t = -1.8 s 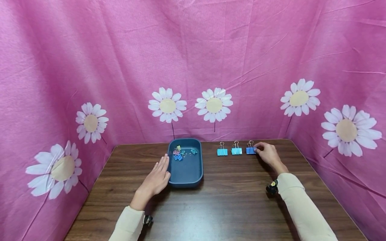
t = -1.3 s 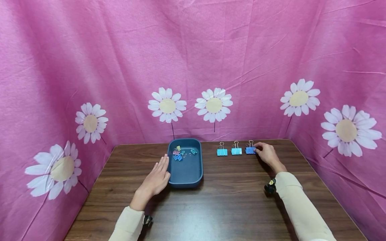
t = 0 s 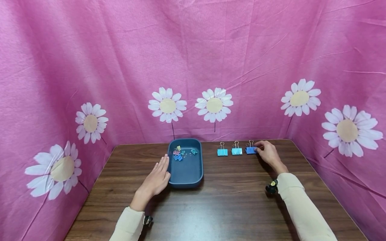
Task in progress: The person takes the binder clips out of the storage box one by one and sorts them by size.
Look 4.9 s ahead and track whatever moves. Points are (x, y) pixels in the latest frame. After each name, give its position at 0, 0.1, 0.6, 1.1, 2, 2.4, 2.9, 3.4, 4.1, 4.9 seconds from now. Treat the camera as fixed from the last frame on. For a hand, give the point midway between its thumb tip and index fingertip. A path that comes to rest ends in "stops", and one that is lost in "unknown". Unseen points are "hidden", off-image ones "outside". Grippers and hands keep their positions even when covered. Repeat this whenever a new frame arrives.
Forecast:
pink binder clip: (176, 153) (176, 153) (176, 153) (176, 153) (176, 153) (176, 153) (176, 153) (177, 157) (177, 162) (179, 157)
small blue binder clip: (176, 158) (176, 158) (176, 158) (176, 158) (176, 158) (176, 158) (176, 158) (176, 159) (175, 170) (175, 170)
right hand: (261, 148) (262, 147) (253, 140) (232, 137) (194, 142) (183, 146) (178, 148) (177, 156) (182, 160) (181, 156)

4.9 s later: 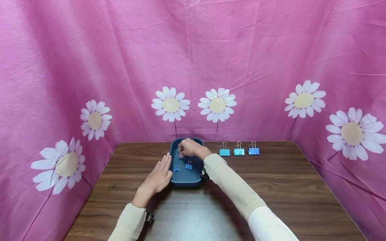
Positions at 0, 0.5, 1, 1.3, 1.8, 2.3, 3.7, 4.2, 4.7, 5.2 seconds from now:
pink binder clip: (181, 156) (183, 154) (185, 152) (188, 152) (195, 152) (205, 154) (223, 159) (226, 161) stops
right hand: (183, 155) (186, 152) (189, 151) (192, 150) (200, 150) (211, 153) (230, 159) (234, 161) stops

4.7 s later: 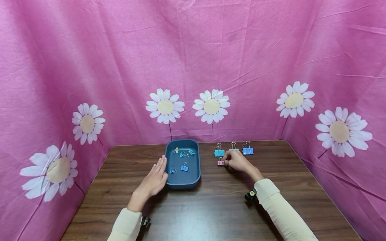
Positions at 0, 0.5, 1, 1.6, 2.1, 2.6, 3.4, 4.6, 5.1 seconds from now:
right hand: (229, 163) (229, 163) (229, 163) (227, 157) (220, 150) (215, 148) (197, 153) (184, 171) (188, 172)

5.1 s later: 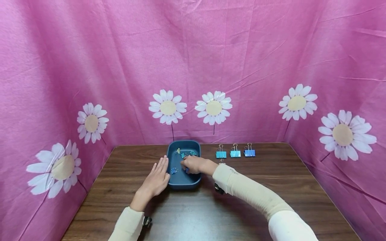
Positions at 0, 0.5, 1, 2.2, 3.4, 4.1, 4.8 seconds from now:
medium blue binder clip: (186, 170) (187, 169) (187, 168) (190, 165) (210, 155) (224, 156) (235, 159)
right hand: (190, 173) (191, 171) (191, 168) (194, 163) (216, 154) (229, 154) (243, 159)

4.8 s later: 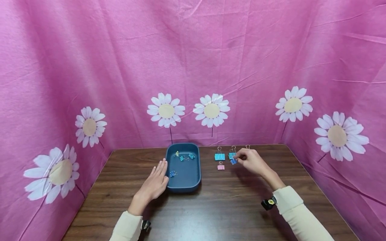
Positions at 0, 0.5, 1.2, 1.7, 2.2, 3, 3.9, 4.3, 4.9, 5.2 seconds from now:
right hand: (241, 161) (246, 164) (243, 167) (243, 167) (243, 167) (237, 153) (206, 146) (198, 146) (192, 149) (193, 151)

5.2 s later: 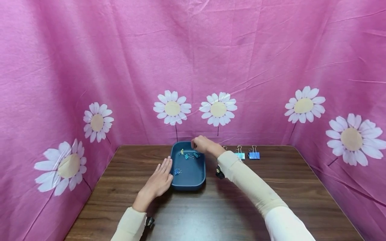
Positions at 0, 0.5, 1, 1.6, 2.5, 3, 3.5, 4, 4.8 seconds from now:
medium teal binder clip: (197, 155) (196, 156) (195, 158) (192, 158) (197, 153) (202, 149) (210, 147) (218, 147) (230, 148)
right hand: (198, 149) (198, 156) (199, 163) (196, 157) (201, 150) (207, 148) (216, 146) (224, 145) (237, 146)

